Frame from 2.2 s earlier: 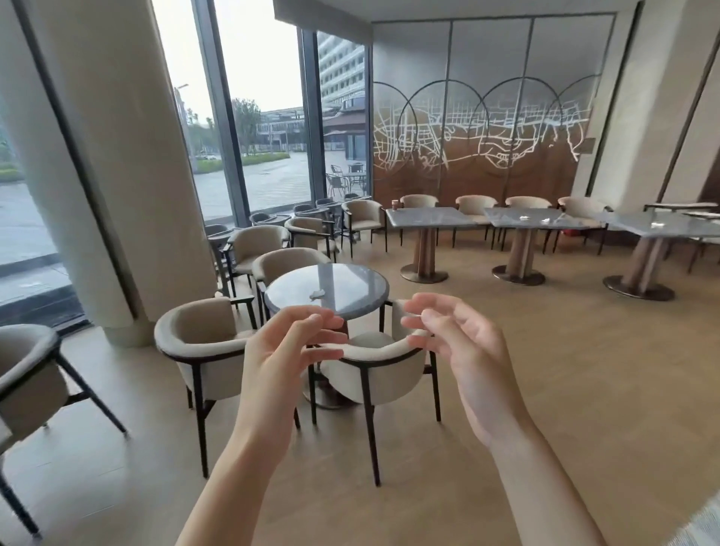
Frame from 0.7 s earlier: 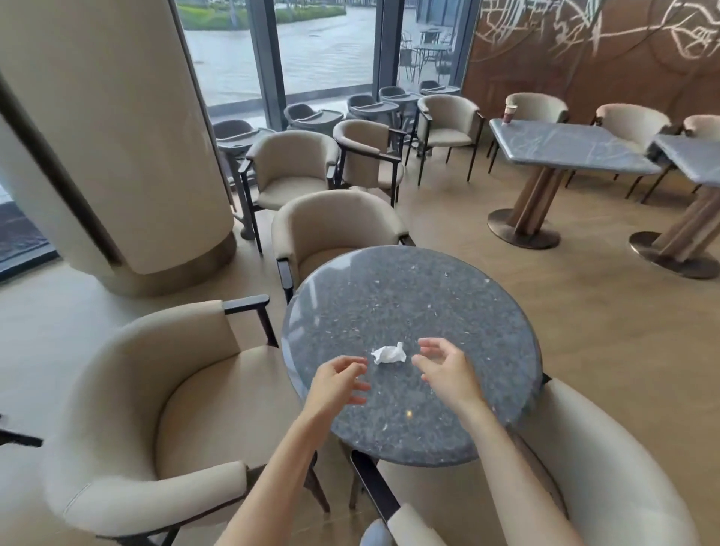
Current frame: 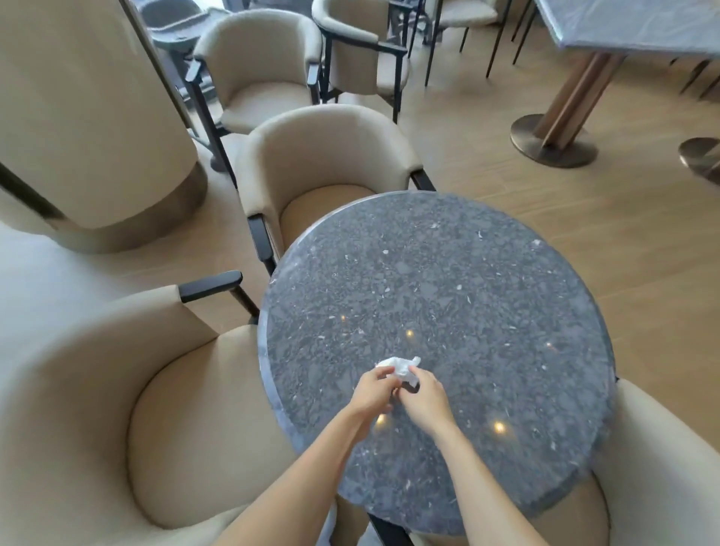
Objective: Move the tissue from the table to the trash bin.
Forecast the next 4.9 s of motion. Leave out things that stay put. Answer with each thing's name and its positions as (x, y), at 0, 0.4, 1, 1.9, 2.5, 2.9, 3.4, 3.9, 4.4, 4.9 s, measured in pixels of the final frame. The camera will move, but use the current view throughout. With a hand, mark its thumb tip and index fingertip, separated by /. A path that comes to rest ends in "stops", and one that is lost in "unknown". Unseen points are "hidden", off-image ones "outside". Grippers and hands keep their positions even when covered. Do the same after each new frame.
crumpled white tissue: (399, 368) (409, 358) outside hidden hidden hidden hidden hidden hidden hidden
left hand: (398, 387)/(405, 375) (409, 374)/(412, 372) outside unknown
right hand: (398, 393)/(406, 372) (413, 379)/(406, 370) outside unknown

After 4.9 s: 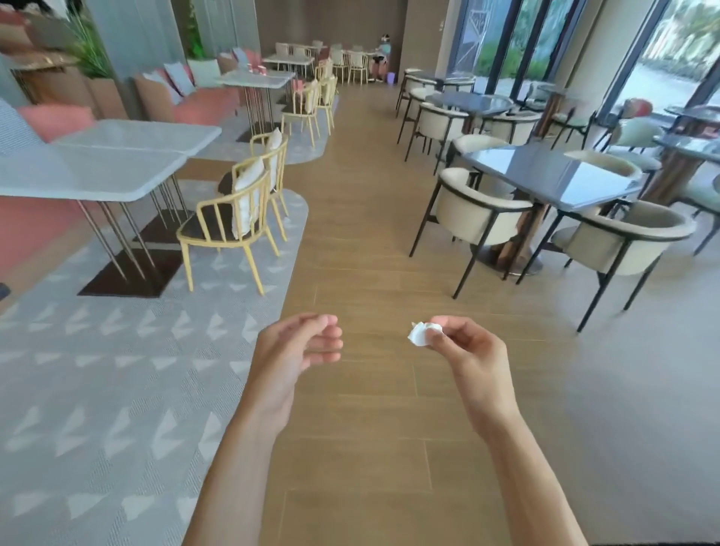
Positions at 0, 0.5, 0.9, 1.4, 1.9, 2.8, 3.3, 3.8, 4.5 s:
crumpled white tissue: (423, 333) (417, 188) (387, 123) (354, 101) (362, 87) (354, 61) (360, 58) (361, 57) (371, 52)
left hand: (323, 321)/(336, 326) (358, 184)/(361, 184) (339, 115)/(343, 117) (326, 93)/(329, 94) (341, 82)/(343, 82) (343, 58)/(344, 58) (351, 55)/(352, 55) (351, 54)/(352, 54) (363, 48)/(364, 48)
right hand: (430, 331)/(427, 328) (419, 186)/(420, 183) (389, 121)/(387, 121) (356, 100)/(354, 100) (363, 86)/(362, 86) (355, 61)/(354, 61) (361, 58)/(360, 57) (361, 57)/(361, 56) (371, 52)/(371, 51)

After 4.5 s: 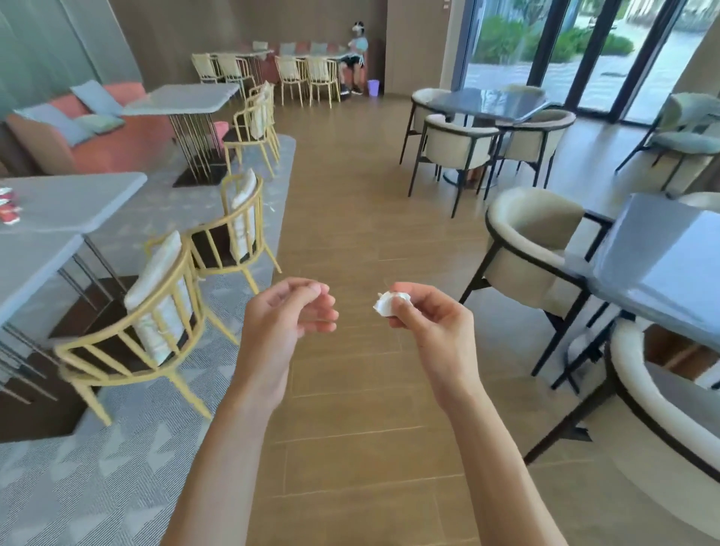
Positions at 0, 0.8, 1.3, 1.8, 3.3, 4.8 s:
crumpled white tissue: (390, 303) (353, 140) (354, 114) (347, 92) (333, 60) (301, 42)
left hand: (313, 290)/(326, 295) (311, 118)/(315, 116) (332, 94)/(336, 94) (329, 77)/(332, 77) (323, 47)/(325, 47) (292, 33)/(293, 33)
right hand: (397, 300)/(391, 295) (351, 125)/(348, 121) (355, 100)/(352, 98) (347, 79)/(345, 78) (332, 52)/(331, 51) (300, 35)/(300, 35)

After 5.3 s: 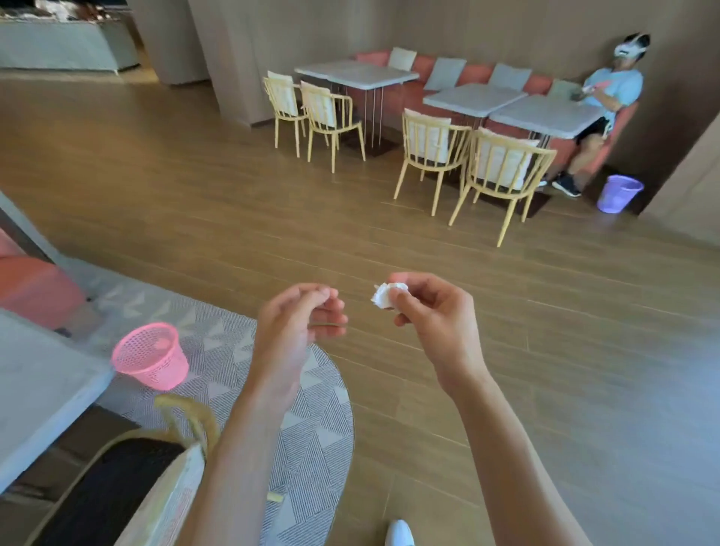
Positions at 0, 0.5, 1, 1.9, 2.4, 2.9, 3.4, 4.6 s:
crumpled white tissue: (388, 295) (297, 192) (226, 140) (66, 196) (84, 266) (127, 315) (99, 259) hidden
left hand: (323, 295)/(337, 297) (262, 179)/(270, 178) (189, 131)/(196, 130) (56, 199)/(57, 199) (91, 265)/(84, 264) (136, 310)/(134, 315) (68, 283)/(65, 281) (264, 140)/(256, 139)
right hand: (395, 291)/(389, 284) (300, 177)/(294, 172) (224, 127)/(218, 122) (67, 198)/(63, 199) (90, 268)/(85, 270) (123, 306)/(121, 312) (58, 276)/(55, 281) (212, 157)/(218, 159)

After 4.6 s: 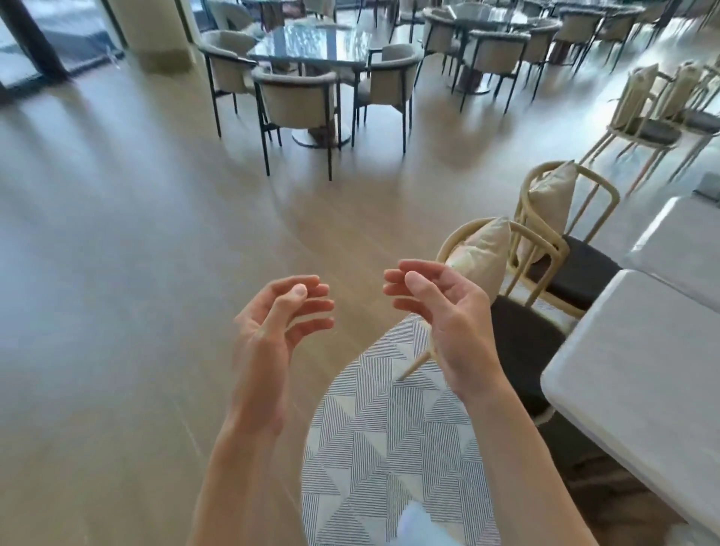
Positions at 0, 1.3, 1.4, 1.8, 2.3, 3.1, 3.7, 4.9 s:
left hand: (301, 290)/(318, 286) (383, 25)/(390, 23) (397, 20)/(404, 17) (456, 22)/(460, 22) (498, 4)/(502, 2) outside outside outside
right hand: (412, 276)/(402, 267) (423, 43)/(417, 40) (438, 30)/(431, 27) (487, 31)/(483, 29) (523, 10)/(519, 10) outside outside outside

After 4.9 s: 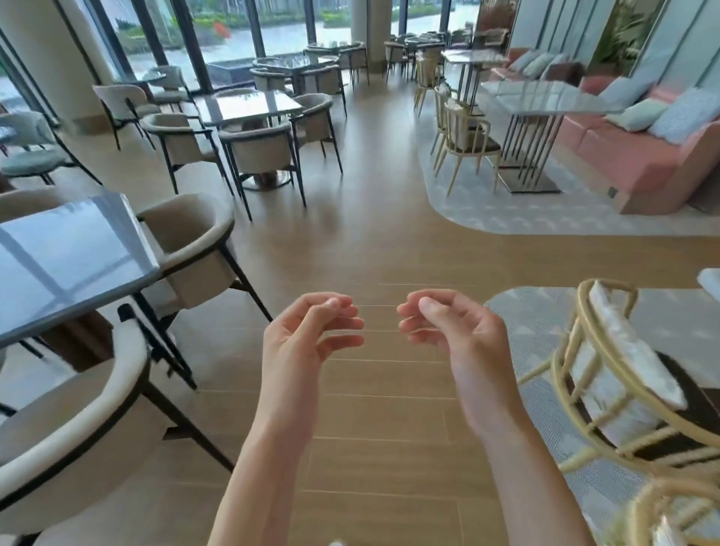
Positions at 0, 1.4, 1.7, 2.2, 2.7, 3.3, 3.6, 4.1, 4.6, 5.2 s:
left hand: (334, 307)/(352, 309) (366, 81)/(371, 80) (369, 71)/(372, 69) (380, 38)/(384, 38) (380, 13)/(382, 15) outside (385, 1)/(387, 2) (363, 6)/(365, 6) (363, 4)/(365, 5) (369, 11)/(370, 10)
right hand: (427, 304)/(410, 303) (387, 83)/(383, 83) (385, 72)/(381, 71) (391, 39)/(388, 38) (391, 16)/(388, 15) outside (392, 3)/(391, 1) (370, 6)/(367, 7) (370, 4)/(368, 4) (376, 11)/(376, 11)

